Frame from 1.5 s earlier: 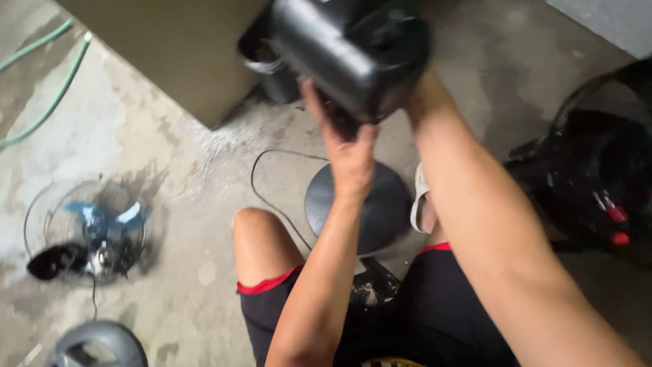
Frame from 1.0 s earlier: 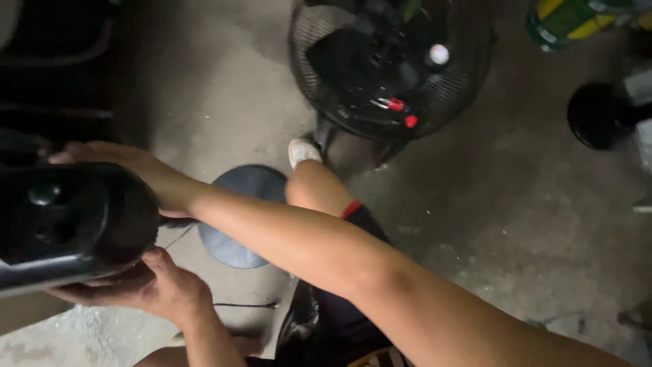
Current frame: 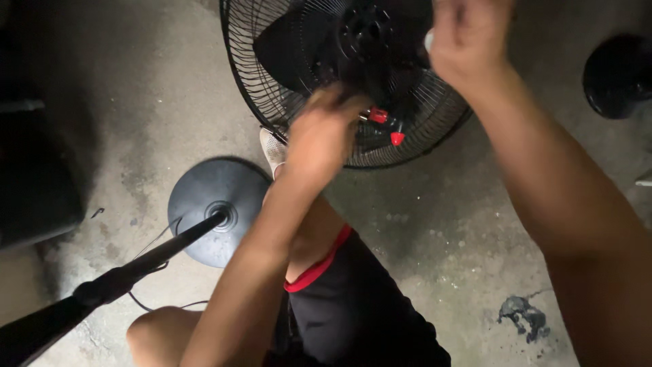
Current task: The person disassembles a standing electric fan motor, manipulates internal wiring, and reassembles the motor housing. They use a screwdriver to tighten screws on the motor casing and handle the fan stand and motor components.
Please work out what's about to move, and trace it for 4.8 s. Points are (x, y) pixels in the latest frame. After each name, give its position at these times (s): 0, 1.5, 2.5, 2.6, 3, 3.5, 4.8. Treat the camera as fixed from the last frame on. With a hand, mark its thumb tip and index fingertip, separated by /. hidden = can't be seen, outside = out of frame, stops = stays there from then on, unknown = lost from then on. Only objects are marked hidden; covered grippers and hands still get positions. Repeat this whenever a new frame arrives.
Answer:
black wire fan grille: (357, 46) (357, 46) (373, 47) (377, 43) (407, 37) (459, 45) (453, 43)
left hand: (346, 121)/(364, 103) (261, 54)/(258, 35) (283, 99)/(268, 85) (289, 96)/(274, 78) (301, 64)/(295, 49) (358, 63)/(352, 38) (340, 74)/(342, 73)
right hand: (423, 5)/(418, 1) (438, 62)/(460, 32) (461, 90)/(491, 83) (470, 87)/(487, 86) (529, 75)/(533, 68) (589, 59)/(574, 55) (547, 64)/(552, 54)

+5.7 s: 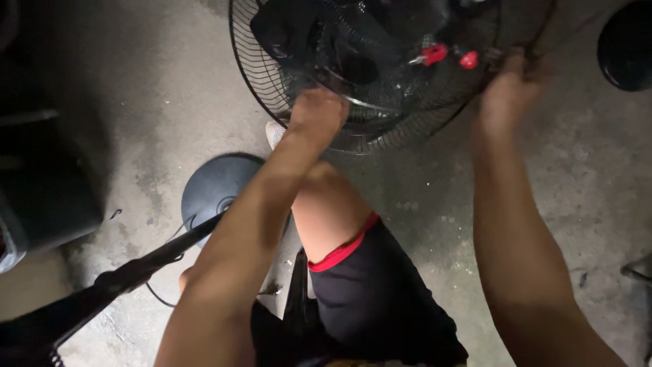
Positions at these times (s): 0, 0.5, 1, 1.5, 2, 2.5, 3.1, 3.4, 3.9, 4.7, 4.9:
black wire fan grille: (418, 25) (389, 6) (374, 29) stops
long green-handled screwdriver: hidden hidden hidden (172, 354) (225, 265) (220, 254) (179, 346) (205, 355) (246, 337) (281, 323) (283, 344)
small silver screw: hidden (213, 205) (149, 332) hidden hidden hidden hidden hidden (177, 344) (207, 314) (210, 312)
left hand: (332, 109)/(330, 111) (200, 210)/(213, 203) (148, 345)/(163, 331) outside outside outside outside/(160, 359) (206, 365)/(207, 354) (178, 357)/(165, 341) (208, 327)/(193, 309) (212, 324)/(195, 307)
right hand: (519, 51)/(529, 45) (475, 41)/(490, 23) (434, 39)/(439, 28) outside (221, 272)/(216, 267) (216, 266)/(213, 259) (181, 353)/(174, 346) (203, 366)/(195, 349) (257, 346)/(239, 334) (312, 332)/(305, 317) (321, 347)/(313, 340)

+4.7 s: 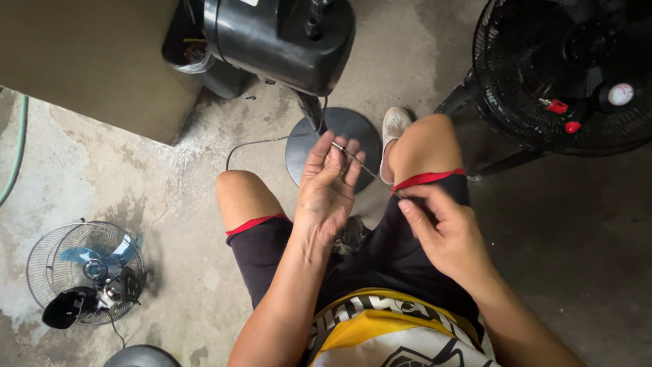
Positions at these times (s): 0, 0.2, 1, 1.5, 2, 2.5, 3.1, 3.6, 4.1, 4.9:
long green-handled screwdriver: (385, 183) (403, 177) (427, 121) (418, 111) (420, 113) (425, 113) (427, 112) (399, 160) (401, 161) (422, 134)
small silver screw: (336, 145) (344, 142) (347, 75) (340, 77) (342, 79) (341, 83) (327, 86) (314, 106) (320, 101) hidden
left hand: (332, 152)/(330, 136) (340, 150)/(336, 132) (347, 87)/(344, 74) (342, 88)/(336, 75) (344, 91)/(339, 78) (336, 91)/(335, 74) (346, 100)/(339, 88) (321, 120)/(321, 101) (325, 112)/(324, 99) (299, 120)/(307, 114)
right hand: (405, 203)/(405, 192) (428, 197)/(429, 186) (453, 143)/(453, 122) (452, 134)/(449, 111) (452, 135)/(448, 111) (452, 133)/(443, 108) (460, 133)/(460, 112) (421, 192)/(443, 175) (416, 191)/(441, 173) (438, 166)/(469, 137)

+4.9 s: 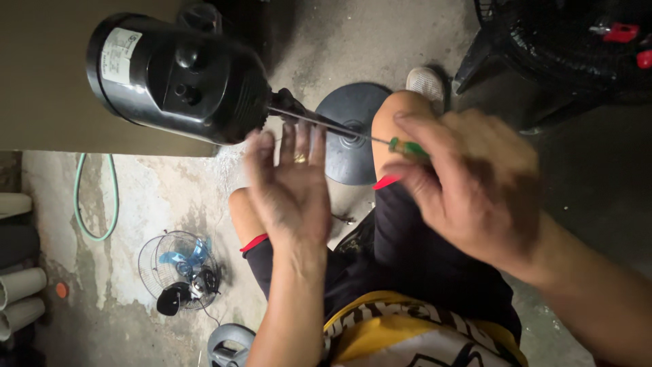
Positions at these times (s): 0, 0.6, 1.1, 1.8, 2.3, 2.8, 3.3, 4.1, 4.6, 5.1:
black standing fan motor housing: (178, 80) (178, 90) (184, 87) (188, 73) (178, 73) (187, 75) (209, 62) (207, 72) (207, 69) (209, 66)
long green-handled screwdriver: (357, 134) (357, 136) (367, 133) (363, 109) (366, 90) (391, 69) (396, 74) (371, 94) (377, 119) (383, 106)
left hand: (248, 142)/(264, 130) (171, 124)/(204, 87) (178, 126)/(205, 90) (207, 100)/(106, 94) (215, 90)/(124, 76) (217, 96)/(140, 72) (118, 81)/(136, 69) (150, 58)/(150, 24) (144, 55)/(148, 21) (185, 63)/(154, 18)
right hand: (385, 163)/(408, 126) (389, 166)/(420, 129) (399, 169)/(432, 128) (418, 115)/(429, 118) (419, 109)/(432, 94) (435, 77)/(451, 63) (439, 83)/(455, 54) (402, 98)/(404, 81) (400, 146)/(405, 124) (412, 122)/(418, 110)

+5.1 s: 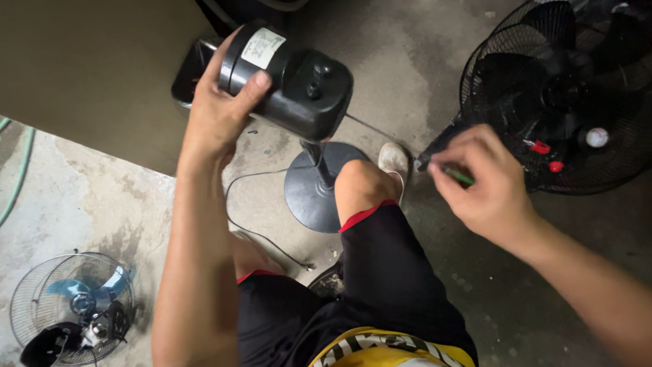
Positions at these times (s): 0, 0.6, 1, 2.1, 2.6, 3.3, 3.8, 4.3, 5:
black standing fan motor housing: (287, 82) (242, 92) (233, 85) (254, 83) (253, 77) (259, 96) (265, 95) (262, 93) (254, 87)
long green-handled screwdriver: (413, 151) (397, 154) (402, 158) (390, 171) (377, 169) (377, 187) (383, 183) (384, 184) (377, 183)
left hand: (264, 74)/(246, 35) (210, 88)/(214, 85) (208, 87)/(197, 78) (199, 68)/(218, 53) (243, 113)/(224, 107) (246, 117)/(251, 101) (254, 117)/(263, 102) (253, 118)/(262, 103) (263, 116)/(231, 102)
right hand: (432, 169)/(440, 160) (415, 171)/(423, 160) (419, 167)/(431, 159) (418, 186)/(402, 190) (405, 189)/(382, 194) (402, 208)/(390, 202) (400, 200)/(400, 191) (403, 203)/(401, 197) (397, 199)/(388, 185)

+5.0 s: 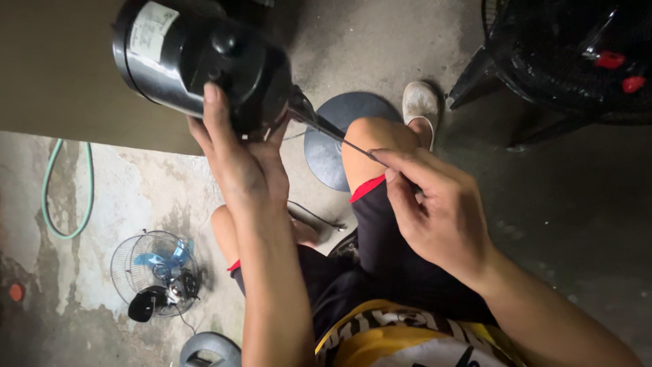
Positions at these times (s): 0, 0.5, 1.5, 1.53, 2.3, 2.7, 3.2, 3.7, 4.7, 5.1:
black standing fan motor housing: (202, 63) (203, 62) (191, 60) (190, 59) (117, 60) (98, 70) (90, 65) (86, 63) (76, 58) (76, 60)
long green-handled screwdriver: (365, 153) (354, 142) (347, 140) (346, 140) (158, 138) (147, 132) (145, 122) (143, 113) (145, 108) (155, 103)
left hand: (212, 101)/(190, 84) (209, 96)/(181, 79) (198, 96)/(141, 97) (196, 95)/(141, 96) (34, 81)/(66, 69) (17, 85)/(55, 77) (12, 82)/(53, 85) (20, 69)/(56, 88) (25, 64)/(57, 89) (24, 64)/(55, 89)
right hand: (390, 169)/(378, 152) (383, 160)/(373, 142) (374, 156)/(362, 137) (374, 156)/(362, 137) (193, 148)/(165, 135) (183, 143)/(154, 131) (178, 134)/(152, 120) (184, 131)/(155, 114) (169, 119)/(169, 116) (182, 113)/(178, 115)

